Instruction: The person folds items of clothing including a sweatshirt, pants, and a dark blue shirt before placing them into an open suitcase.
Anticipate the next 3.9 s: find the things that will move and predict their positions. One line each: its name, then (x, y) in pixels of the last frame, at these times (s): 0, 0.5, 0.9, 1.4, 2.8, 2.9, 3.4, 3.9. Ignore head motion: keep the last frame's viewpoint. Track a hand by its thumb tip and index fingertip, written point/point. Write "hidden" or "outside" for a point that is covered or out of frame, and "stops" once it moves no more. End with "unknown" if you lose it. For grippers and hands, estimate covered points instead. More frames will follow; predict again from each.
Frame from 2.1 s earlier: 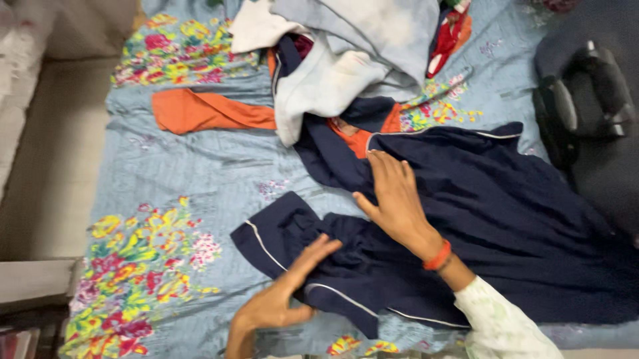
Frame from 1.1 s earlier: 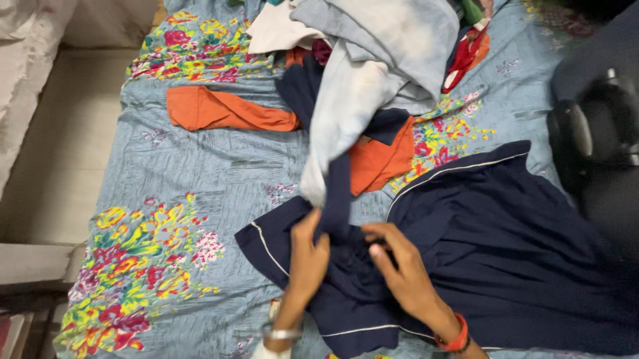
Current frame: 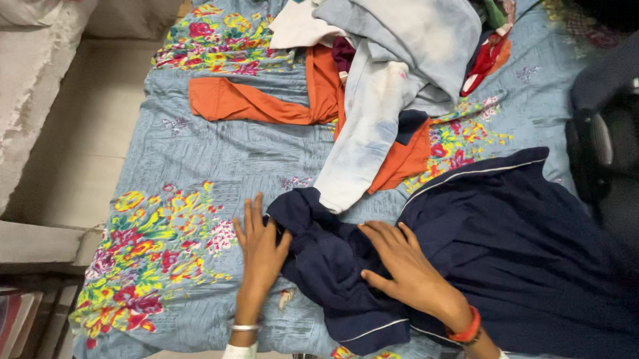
navy blue pants with white piping: (444, 254) (413, 246) (366, 208) (369, 216) (373, 208) (373, 208) (361, 218) (388, 226)
left hand: (285, 229)/(270, 210) (209, 204)/(201, 203) (177, 196)/(135, 192) (333, 219)/(325, 185) (331, 115)/(331, 94) (311, 128)/(315, 111) (267, 208)/(280, 193) (302, 233)/(305, 193)
right hand: (361, 272)/(361, 226) (351, 227)/(346, 214) (318, 153)/(320, 135) (448, 183)/(437, 152) (565, 174)/(567, 160) (579, 199)/(574, 177) (600, 324)/(595, 311) (620, 354)/(625, 342)

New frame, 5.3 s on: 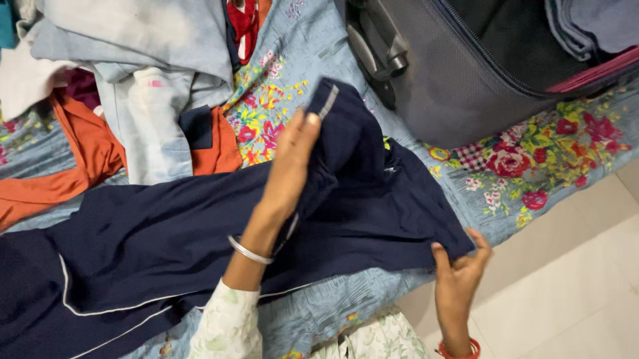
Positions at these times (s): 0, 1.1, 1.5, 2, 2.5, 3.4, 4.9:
navy blue pants with white piping: (230, 239) (244, 221) (218, 234) (222, 241) (226, 243) (198, 259) (196, 270)
left hand: (310, 119)/(304, 109) (321, 21)/(324, 24) (387, 123)/(385, 114) (405, 215)/(405, 209) (441, 259)/(447, 247) (271, 274)/(270, 252) (163, 329)/(98, 339)
right hand: (436, 243)/(466, 226) (390, 127)/(395, 131) (368, 183)/(375, 162) (449, 241)/(461, 228) (465, 238)/(460, 223) (319, 278)/(313, 262) (339, 257)/(335, 245)

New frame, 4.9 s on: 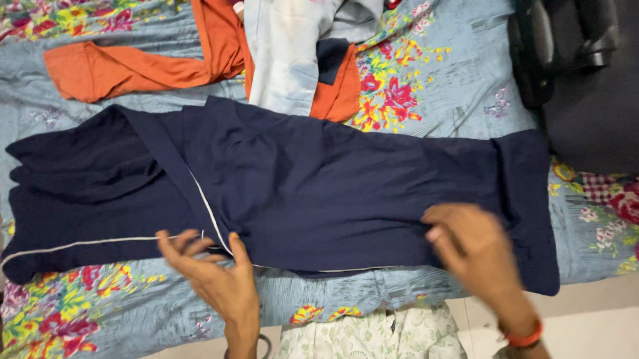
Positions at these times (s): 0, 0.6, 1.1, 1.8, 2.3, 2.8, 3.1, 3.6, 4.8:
navy blue pants with white piping: (285, 194) (286, 194) (294, 193) (297, 188) (289, 193) (298, 183) (294, 186) (297, 188) (321, 197)
left hand: (233, 239)/(176, 228) (326, 145)/(320, 108) (416, 262)/(432, 246) (386, 178)/(384, 139) (279, 194)/(271, 164) (152, 181)/(145, 170) (129, 240)/(121, 217) (262, 165)/(253, 174) (347, 249)/(357, 228)
right hand: (434, 234)/(434, 221) (533, 140)/(539, 146) (496, 202)/(499, 178) (484, 175)/(509, 140) (432, 218)/(443, 179) (362, 226)/(364, 193) (356, 229)/(352, 196) (359, 229)/(366, 187) (543, 214)/(565, 187)

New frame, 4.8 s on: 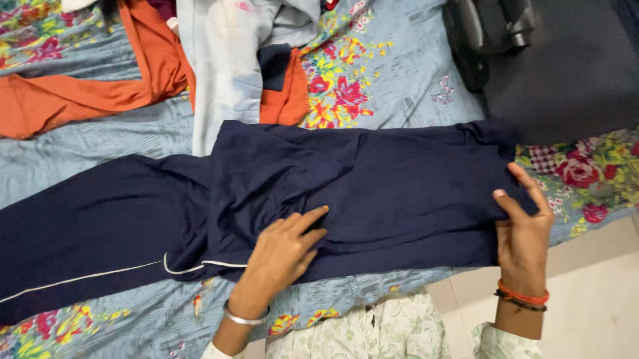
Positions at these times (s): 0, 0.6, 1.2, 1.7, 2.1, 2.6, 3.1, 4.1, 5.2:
navy blue pants with white piping: (285, 204) (276, 207) (260, 204) (257, 204) (263, 209) (265, 209) (273, 205) (263, 205) (261, 206)
left hand: (317, 254)/(324, 232) (269, 251)/(264, 238) (214, 287)/(210, 279) (192, 299)/(191, 277) (292, 192)/(282, 162) (299, 202)/(282, 165) (268, 188)/(252, 157) (195, 221)/(179, 214) (354, 240)/(343, 206)
right hand: (498, 195)/(514, 167) (382, 196)/(387, 171) (220, 98)/(230, 98) (205, 119)/(202, 101) (314, 214)/(307, 178) (351, 209)/(371, 171) (433, 182)/(453, 148) (371, 195)/(379, 157) (397, 131)/(391, 117)

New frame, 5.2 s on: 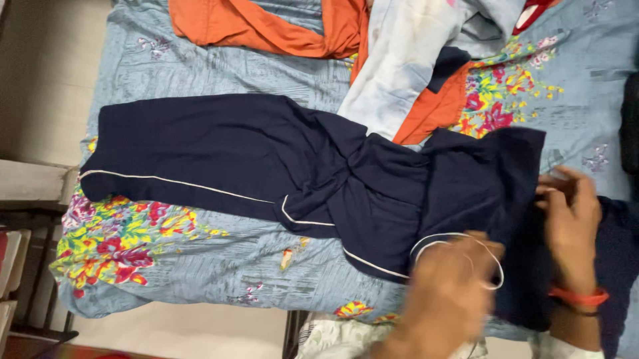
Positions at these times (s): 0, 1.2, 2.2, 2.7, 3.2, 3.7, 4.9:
navy blue pants with white piping: (364, 199) (345, 194) (348, 188) (350, 189) (349, 190) (351, 192) (336, 177)
left hand: (480, 282)/(485, 245) (266, 223)/(199, 199) (389, 221)/(370, 182) (386, 222)/(367, 183) (381, 222)/(364, 185) (179, 182)/(124, 190) (296, 223)/(278, 186)
right hand: (538, 189)/(536, 172) (302, 92)/(286, 85) (453, 109)/(447, 104) (429, 122)/(422, 114) (427, 90)/(424, 88) (333, 96)/(340, 78) (315, 78)/(323, 73)

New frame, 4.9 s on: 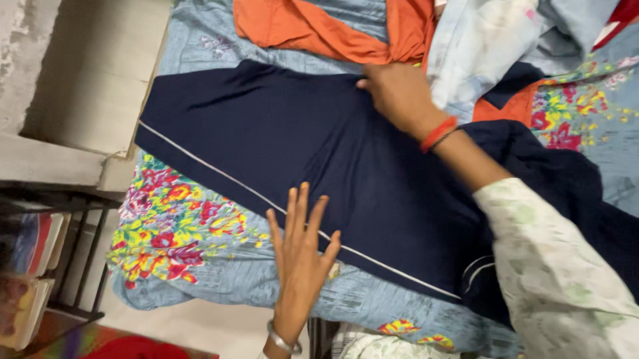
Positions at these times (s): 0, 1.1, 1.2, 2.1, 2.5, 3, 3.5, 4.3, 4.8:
navy blue pants with white piping: (379, 189) (401, 205) (413, 207) (408, 210) (399, 212) (390, 210) (398, 211) (408, 188) (451, 212)
left hand: (338, 235)/(322, 198) (527, 302)/(534, 292) (524, 296)/(516, 281) (393, 231)/(397, 210) (385, 191)/(393, 153) (475, 265)/(484, 223) (411, 238)/(403, 198) (174, 127)/(185, 116) (399, 213)/(407, 196)
right hand: (361, 88)/(368, 84) (589, 176)/(594, 151) (595, 159)/(589, 136) (511, 140)/(499, 134) (528, 255)/(556, 219) (489, 290)/(524, 254) (573, 319)/(617, 301) (356, 174)/(353, 158) (497, 204)/(450, 169)

